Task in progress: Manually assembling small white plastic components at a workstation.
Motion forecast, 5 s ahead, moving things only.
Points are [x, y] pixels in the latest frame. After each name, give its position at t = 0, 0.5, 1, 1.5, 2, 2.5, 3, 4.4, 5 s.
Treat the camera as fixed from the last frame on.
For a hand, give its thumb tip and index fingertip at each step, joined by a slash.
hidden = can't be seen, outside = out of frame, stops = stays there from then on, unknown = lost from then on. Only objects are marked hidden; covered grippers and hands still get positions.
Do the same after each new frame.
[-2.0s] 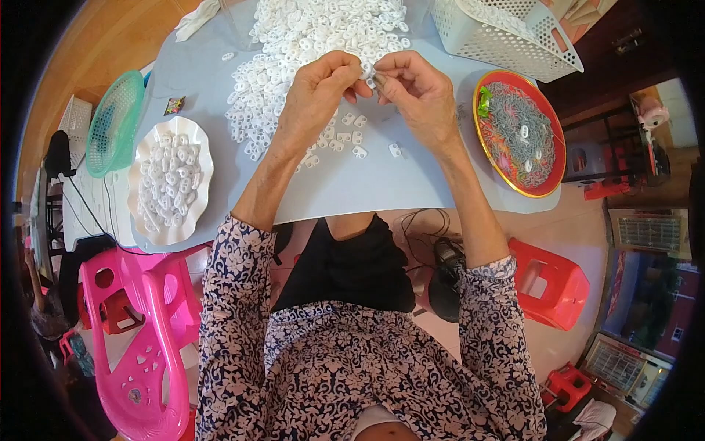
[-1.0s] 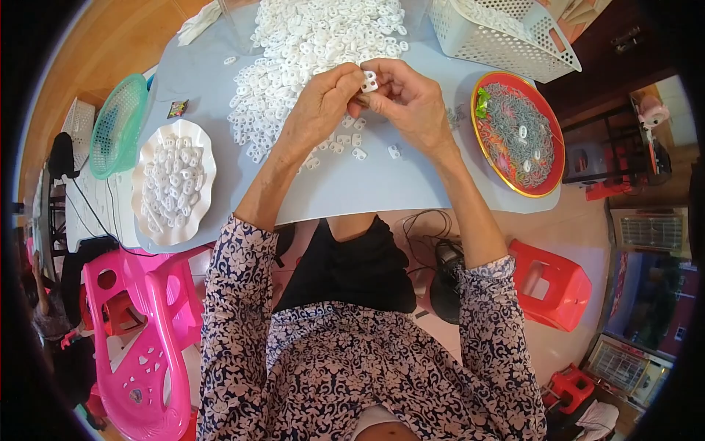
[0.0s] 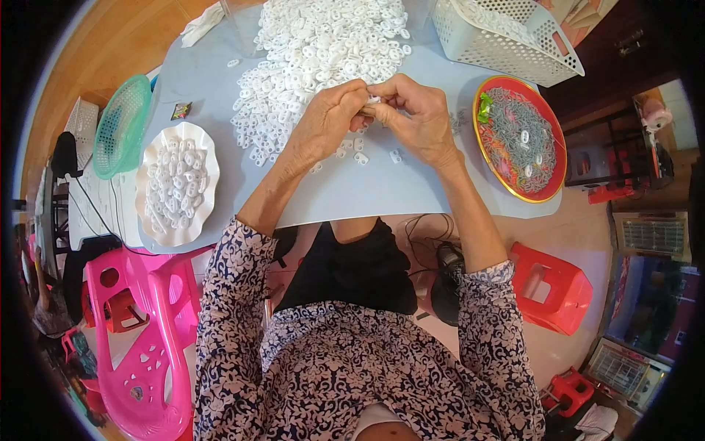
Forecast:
small white plastic buckle: [372, 100] [371, 92] outside hidden hidden hidden hidden hidden hidden
left hand: [363, 90]/[362, 115] [359, 88]/[364, 108] [324, 67]/[337, 73] [319, 66]/[335, 70] [335, 70]/[346, 79] [332, 70]/[339, 78] [370, 123]/[368, 119] [365, 93]/[373, 91] [365, 83]/[373, 86]
right hand: [367, 107]/[377, 99] [379, 92]/[372, 87] [475, 3]/[471, 2] [418, 74]/[419, 72] [419, 90]/[419, 89] [392, 117]/[399, 115] [389, 105]/[386, 94] [381, 77]/[378, 68] [380, 73]/[379, 62]

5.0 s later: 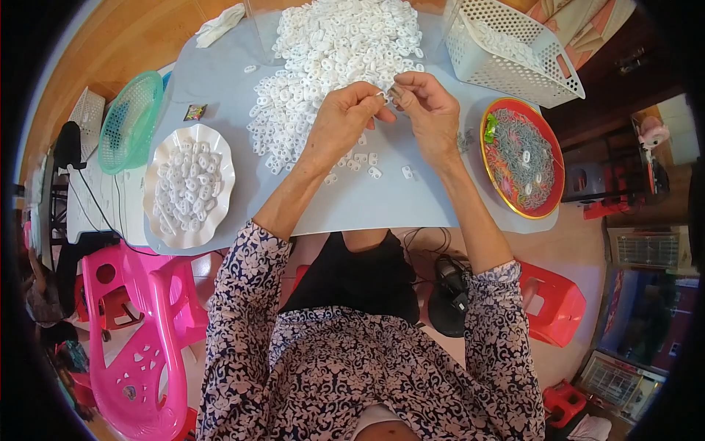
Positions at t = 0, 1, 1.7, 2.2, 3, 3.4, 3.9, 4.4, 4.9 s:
small white plastic buckle: [384, 95] [381, 98] [381, 102] [379, 96] [432, 70] [434, 71] [412, 80] [402, 86] [408, 83]
left hand: [381, 100]/[387, 103] [377, 99]/[384, 106] [378, 108]/[386, 111] [376, 100]/[384, 105] [406, 120]/[408, 116] [357, 96]/[367, 88] [377, 105]/[379, 99] [375, 84]/[381, 88] [379, 85]/[388, 94]
right hand: [395, 91]/[395, 80] [393, 92]/[389, 96] [394, 91]/[391, 100] [388, 94]/[386, 97] [440, 70]/[433, 66] [438, 70]/[432, 62] [414, 79]/[408, 73] [410, 80]/[397, 78] [415, 80]/[404, 74]

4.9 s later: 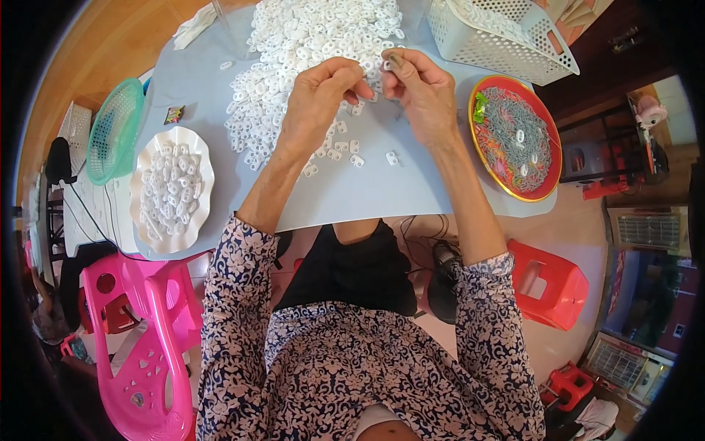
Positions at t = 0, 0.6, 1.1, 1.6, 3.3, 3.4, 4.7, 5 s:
small white plastic buckle: [388, 65] [364, 77] [363, 78] [367, 74] [402, 44] [414, 22] hidden hidden
white plastic buckle cover piece: [362, 68] [359, 76] [361, 76] [367, 74] [402, 44] [414, 22] hidden hidden
left hand: [355, 69]/[367, 77] [344, 65]/[357, 75] [344, 65]/[356, 76] [354, 75]/[359, 89] [340, 71]/[349, 91] [329, 66]/[340, 85] [359, 76]/[366, 81] [360, 74]/[369, 81]
right hand: [394, 61]/[383, 56] [372, 79]/[371, 61] [369, 82]/[371, 68] [374, 86]/[369, 66] [409, 45]/[401, 39] [429, 29]/[422, 23] [391, 66]/[385, 59] [380, 70]/[375, 69]

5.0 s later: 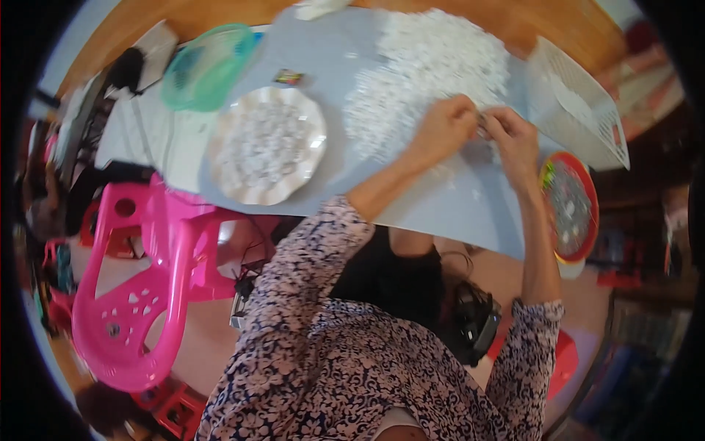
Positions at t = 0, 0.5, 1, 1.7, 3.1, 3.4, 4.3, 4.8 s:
left hand: [472, 116]/[476, 123] [447, 88]/[455, 96] [449, 92]/[454, 99] [451, 95]/[456, 103] [472, 123]/[473, 131] [476, 131]/[478, 137] [483, 129]/[482, 135] [487, 130]/[487, 137]
right hand: [486, 118]/[482, 115] [465, 138]/[465, 132] [476, 143]/[473, 136] [460, 166]/[461, 166] [486, 121]/[478, 114] [489, 127]/[482, 124] [496, 129]/[492, 121] [501, 127]/[496, 123]

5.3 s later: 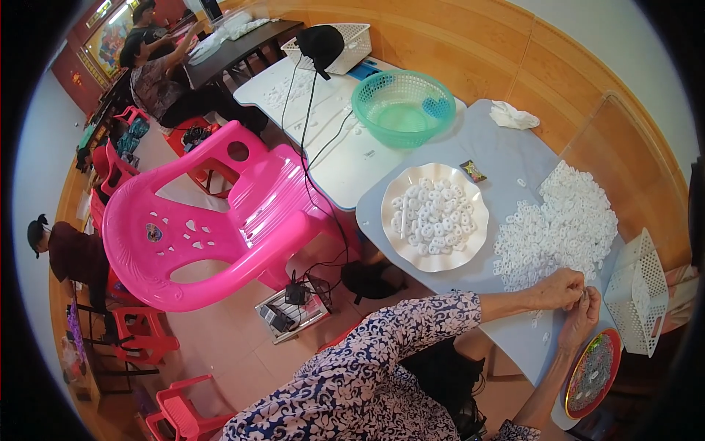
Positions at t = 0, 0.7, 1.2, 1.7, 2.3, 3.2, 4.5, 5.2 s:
left hand: [577, 293]/[575, 297] [577, 291]/[573, 295] [577, 293]/[573, 297] [577, 293]/[572, 297] [577, 293]/[573, 297] [577, 292]/[573, 296] [570, 281]/[568, 288] [570, 282]/[568, 289]

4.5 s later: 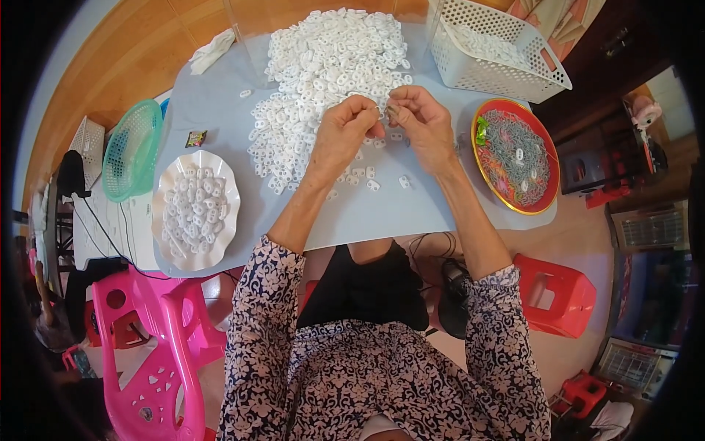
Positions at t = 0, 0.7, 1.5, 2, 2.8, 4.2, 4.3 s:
small white plastic buckle: [382, 114] [385, 112] [384, 111] [381, 111] [382, 109] [382, 108] [393, 103]
left hand: [374, 112]/[381, 119] [376, 113]/[382, 119] [378, 114]/[383, 120] [376, 115]/[383, 120] [377, 112]/[383, 117] [371, 106]/[380, 107] [366, 111]/[370, 109]

